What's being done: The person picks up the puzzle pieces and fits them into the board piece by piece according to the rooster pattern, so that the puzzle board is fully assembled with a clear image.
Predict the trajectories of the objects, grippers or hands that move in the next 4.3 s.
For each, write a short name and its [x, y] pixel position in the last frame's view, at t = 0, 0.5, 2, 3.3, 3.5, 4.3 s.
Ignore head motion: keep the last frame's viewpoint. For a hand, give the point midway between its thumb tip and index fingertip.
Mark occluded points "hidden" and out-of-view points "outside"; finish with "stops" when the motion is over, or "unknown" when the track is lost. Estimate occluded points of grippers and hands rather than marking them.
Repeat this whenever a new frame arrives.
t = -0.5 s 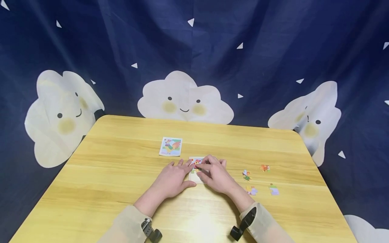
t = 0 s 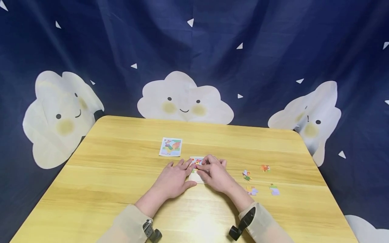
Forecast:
right hand: [195, 170] [195, 169] [202, 170] [238, 169] [240, 172] [246, 178]

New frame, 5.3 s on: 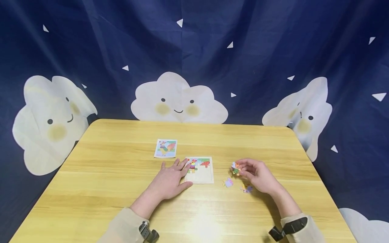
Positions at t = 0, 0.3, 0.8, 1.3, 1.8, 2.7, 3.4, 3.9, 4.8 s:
green and white puzzle piece: [235, 169] [230, 168] [219, 168] [208, 168] [201, 170] stops
right hand: [237, 169] [231, 169] [220, 170] [210, 171] [202, 170] [196, 170] [197, 170] [196, 169] [218, 172]

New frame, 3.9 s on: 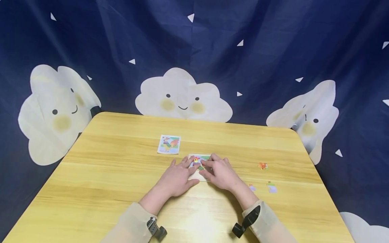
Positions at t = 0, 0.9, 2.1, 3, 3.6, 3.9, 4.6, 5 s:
orange and red puzzle piece: [263, 165] [263, 165] [264, 166] [261, 167] [258, 167] [253, 167] [242, 167] [236, 167]
right hand: [199, 167] [221, 171] [264, 168] [261, 168] [257, 166] [252, 167] [240, 169] [234, 167]

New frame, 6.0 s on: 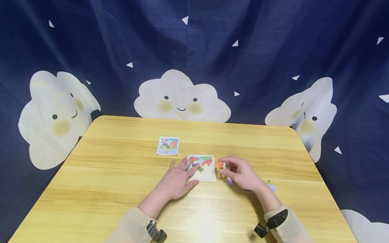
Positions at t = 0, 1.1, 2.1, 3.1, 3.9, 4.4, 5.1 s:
orange and red puzzle piece: [221, 165] [207, 166] stops
right hand: [218, 168] [204, 168] [208, 167] stops

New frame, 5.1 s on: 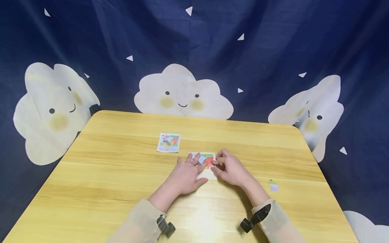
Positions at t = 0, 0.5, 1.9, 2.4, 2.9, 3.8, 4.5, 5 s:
left hand: [207, 171] [208, 171] [205, 170] [205, 170] [205, 172] [193, 170] stops
right hand: [211, 167] [211, 167] [210, 165] [210, 165] [209, 167] [211, 166] [229, 179] [231, 185]

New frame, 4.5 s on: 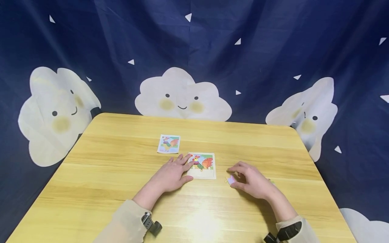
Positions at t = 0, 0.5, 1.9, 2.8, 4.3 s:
lavender puzzle piece with yellow tab: [231, 180] [231, 182] [226, 179] [211, 178] [194, 171]
right hand: [228, 178] [230, 184] [223, 181] [212, 179] [193, 174]

